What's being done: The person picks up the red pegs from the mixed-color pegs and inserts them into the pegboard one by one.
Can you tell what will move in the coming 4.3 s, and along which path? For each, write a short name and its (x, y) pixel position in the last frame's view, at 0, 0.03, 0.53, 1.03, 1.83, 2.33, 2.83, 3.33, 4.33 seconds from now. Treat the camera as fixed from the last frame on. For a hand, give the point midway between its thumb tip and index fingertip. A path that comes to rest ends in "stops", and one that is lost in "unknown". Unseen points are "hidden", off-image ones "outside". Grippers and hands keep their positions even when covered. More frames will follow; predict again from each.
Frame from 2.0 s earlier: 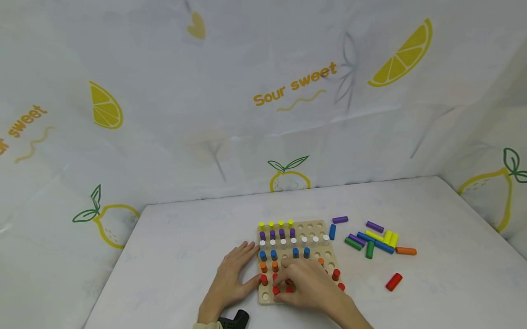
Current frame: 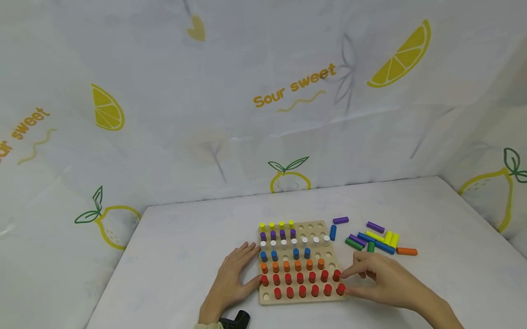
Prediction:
red wooden peg: (394, 282) (394, 282) (394, 282) (395, 283) (376, 278) (348, 275) (305, 280) (266, 284) (264, 291)
right hand: (348, 289) (351, 289) (393, 294) (396, 293) (382, 282) (354, 280) (310, 284) (271, 289) (267, 297)

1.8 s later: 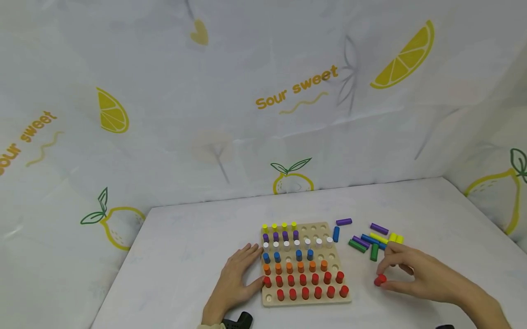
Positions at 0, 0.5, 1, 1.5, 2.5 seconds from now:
red wooden peg: (380, 281) (351, 277) (308, 281) (269, 286) (267, 292)
right hand: (386, 285) (357, 282) (312, 286) (274, 290) (269, 298)

